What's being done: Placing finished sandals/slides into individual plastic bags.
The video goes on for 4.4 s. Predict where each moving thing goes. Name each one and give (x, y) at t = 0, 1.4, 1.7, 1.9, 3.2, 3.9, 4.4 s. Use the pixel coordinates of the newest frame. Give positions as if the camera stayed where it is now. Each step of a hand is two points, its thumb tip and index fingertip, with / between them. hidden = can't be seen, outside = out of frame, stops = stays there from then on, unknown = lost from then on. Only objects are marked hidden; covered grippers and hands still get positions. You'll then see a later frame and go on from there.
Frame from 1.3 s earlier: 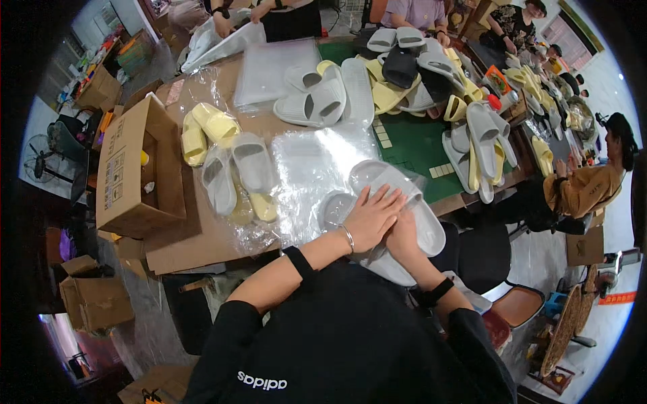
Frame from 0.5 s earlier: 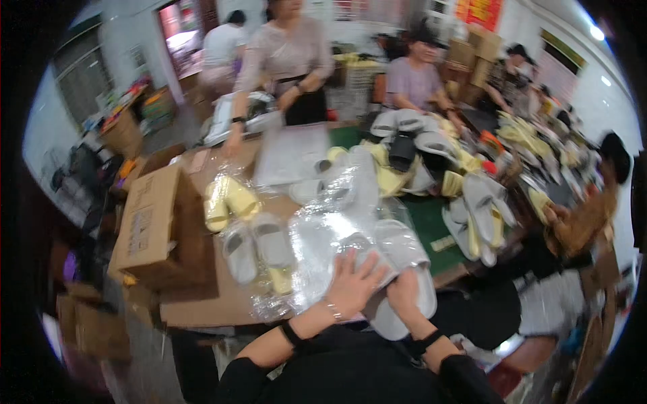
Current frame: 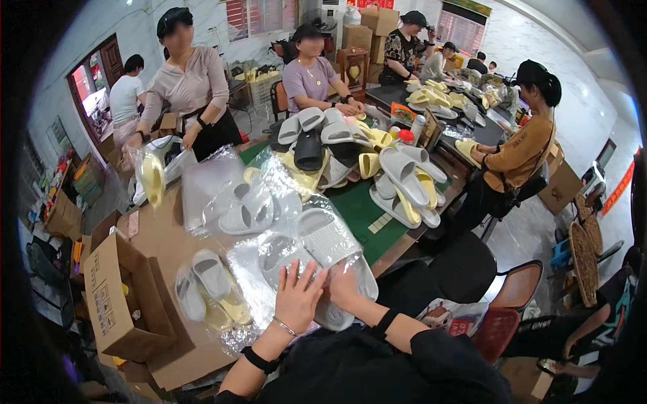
pair of grey slides: (315, 261) (328, 256) (312, 265) (321, 261) (330, 260) (328, 254) (333, 253)
clear plastic bag: (283, 217) (299, 211) (281, 225) (293, 218) (311, 224) stops
left hand: (318, 291)/(321, 271) (276, 279)/(271, 270) (298, 279)/(282, 277) (284, 277)/(276, 275) (259, 264)/(254, 265) (264, 273)/(262, 272) (299, 299)/(305, 291)
right hand: (325, 276)/(326, 269) (327, 278)/(332, 277) (327, 276)/(326, 261) (325, 278)/(325, 271) (326, 275)/(331, 268) (331, 272)/(334, 262) (339, 274)/(344, 269)

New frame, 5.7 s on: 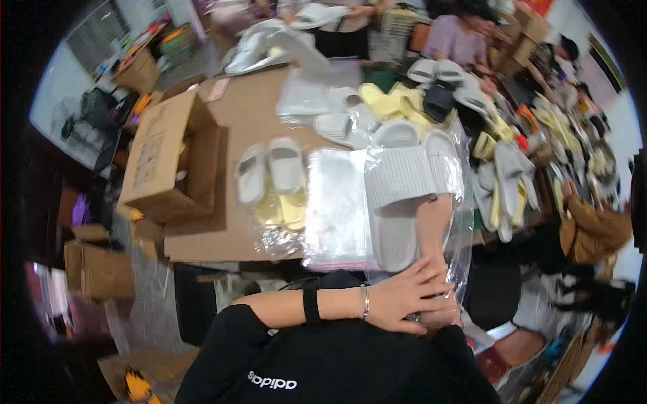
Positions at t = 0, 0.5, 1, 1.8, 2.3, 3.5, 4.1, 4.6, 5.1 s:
pair of grey slides: (412, 187) (268, 147) (268, 165) (258, 153) stops
clear plastic bag: (417, 207) (273, 161) (275, 179) (260, 166) stops
pair of grey slides: (514, 172) (514, 172) (514, 172) (514, 172) (513, 173) (434, 212) (429, 207) (435, 202) (449, 228)
left hand: (421, 324)/(451, 302) (300, 187)/(290, 159) (301, 209)/(297, 182) (279, 211)/(281, 191) (348, 265)/(347, 235) (349, 267)/(351, 236) (348, 243)/(350, 233) (354, 244)/(354, 229) (369, 232)/(371, 218)
right hand: (426, 196)/(428, 192) (286, 193)/(283, 181) (399, 245)/(403, 241) (447, 270)/(447, 273) (499, 212)/(515, 207) (441, 223)/(442, 224) (441, 202)/(437, 203) (428, 209)/(439, 193) (454, 234)/(454, 222)

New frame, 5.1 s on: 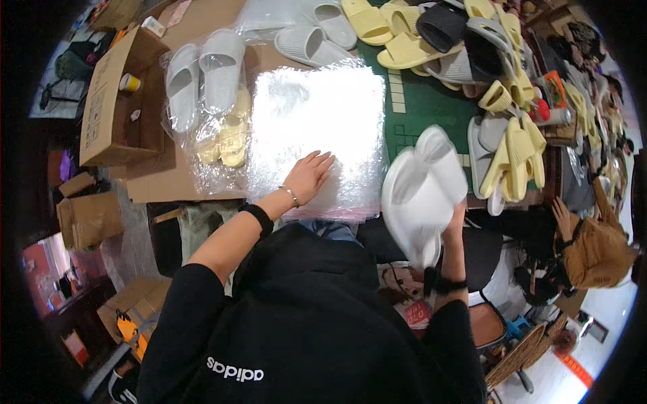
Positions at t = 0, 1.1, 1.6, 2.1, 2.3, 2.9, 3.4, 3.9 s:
pair of grey slides: (425, 194) (338, 135) (197, 114) (198, 103) (200, 105) (203, 157) stops
clear plastic bag: (317, 141) (332, 154) (211, 122) (204, 115) (205, 117) (210, 155) (207, 171) (207, 171)
pair of yellow slides: (521, 151) (521, 151) (521, 151) (521, 151) (521, 151) (530, 153) (535, 149) (380, 155)
left hand: (325, 174)/(331, 157) (344, 254)/(363, 229) (225, 146)/(204, 126) (219, 141)/(200, 118) (218, 147)/(197, 129) (224, 214)/(218, 198) (278, 248)/(271, 251) (268, 243)/(269, 243)
right hand: (431, 201)/(435, 185) (302, 148)/(312, 130) (231, 179)/(225, 163) (462, 222)/(457, 226) (464, 257)/(462, 258) (509, 181)/(527, 171) (526, 178)/(532, 179) (393, 206)/(392, 183)

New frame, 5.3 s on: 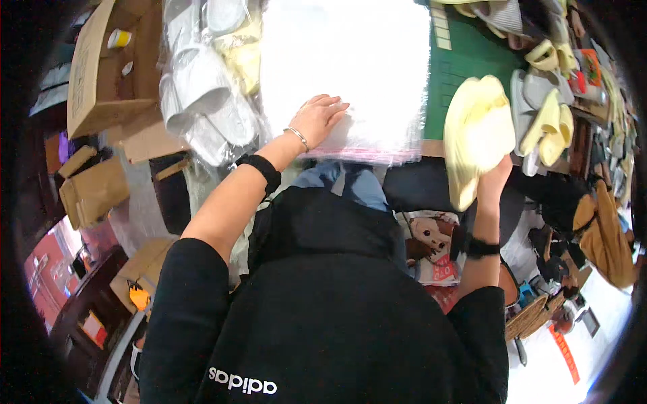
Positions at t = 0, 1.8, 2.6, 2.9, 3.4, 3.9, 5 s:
pair of yellow slides: (478, 133) (202, 49) stops
clear plastic bag: (344, 81) (208, 74) (208, 63) stops
pair of yellow slides: (548, 127) (548, 127) (548, 127) (549, 118) (551, 128) (496, 108) (480, 218)
left hand: (342, 114)/(347, 105) (224, 79)/(211, 54) (396, 256)/(416, 238) (436, 215)/(433, 208) (440, 215)/(435, 210) (367, 167)/(372, 149) (348, 127)/(367, 100)
right hand: (484, 142)/(489, 132) (254, 132)/(249, 114) (532, 175)/(535, 174) (543, 140)/(554, 144) (544, 129)/(551, 131) (486, 117)/(493, 117) (475, 208)/(488, 193)

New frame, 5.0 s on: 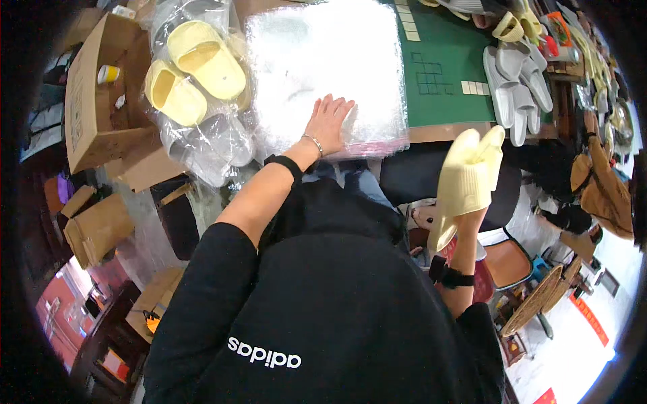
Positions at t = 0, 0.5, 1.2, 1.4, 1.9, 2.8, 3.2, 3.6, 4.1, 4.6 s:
pair of yellow slides: (468, 182) (396, 187) (391, 124) (385, 101) (352, 63) (369, 38) (187, 27) (169, 54) (163, 51) (163, 51)
clear plastic bag: (328, 81) (327, 77) (390, 78) (399, 96) (361, 74) (377, 53) (191, 43) (169, 68) (164, 72) (164, 72)
pair of black slides: hidden hidden hidden hidden hidden hidden (547, 97) (547, 97) (536, 94) (530, 90)
left hand: (335, 129)/(348, 101) (341, 100)/(342, 96) (388, 144)/(398, 134) (401, 176)/(412, 164) (335, 109)/(306, 91) (349, 84)/(341, 71) (154, 82)/(162, 75) (149, 97)/(142, 98) (269, 119)/(258, 91) (327, 158)/(330, 120)
right hand: (466, 181)/(476, 165) (406, 197)/(412, 172) (395, 138)/(400, 125) (388, 112)/(400, 103) (357, 128)/(367, 99) (440, 93)/(437, 89) (310, 109)/(304, 75) (435, 128)/(437, 120) (512, 112)/(520, 114) (524, 99)/(532, 101)

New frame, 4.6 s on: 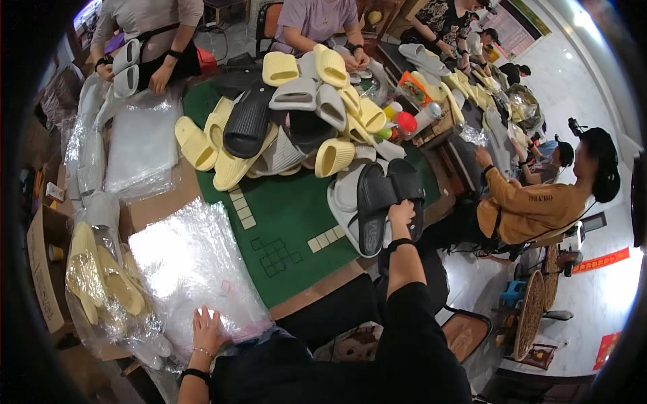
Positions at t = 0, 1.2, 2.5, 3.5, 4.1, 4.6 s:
pair of black slides: (389, 200) (309, 332) (261, 366) (241, 349) (193, 328) (90, 304)
clear plastic bag: (198, 278) (198, 278) (231, 282) (236, 318) (197, 353) (112, 312)
left hand: (227, 340)/(216, 312) (214, 315)/(214, 302) (236, 326)/(234, 306) (246, 361)/(250, 339) (241, 403)/(251, 383) (140, 358)/(114, 332)
right hand: (393, 206)/(404, 200) (320, 314)/(324, 300) (281, 334)/(284, 320) (248, 314)/(250, 300) (208, 282)/(220, 280) (109, 275)/(117, 267)

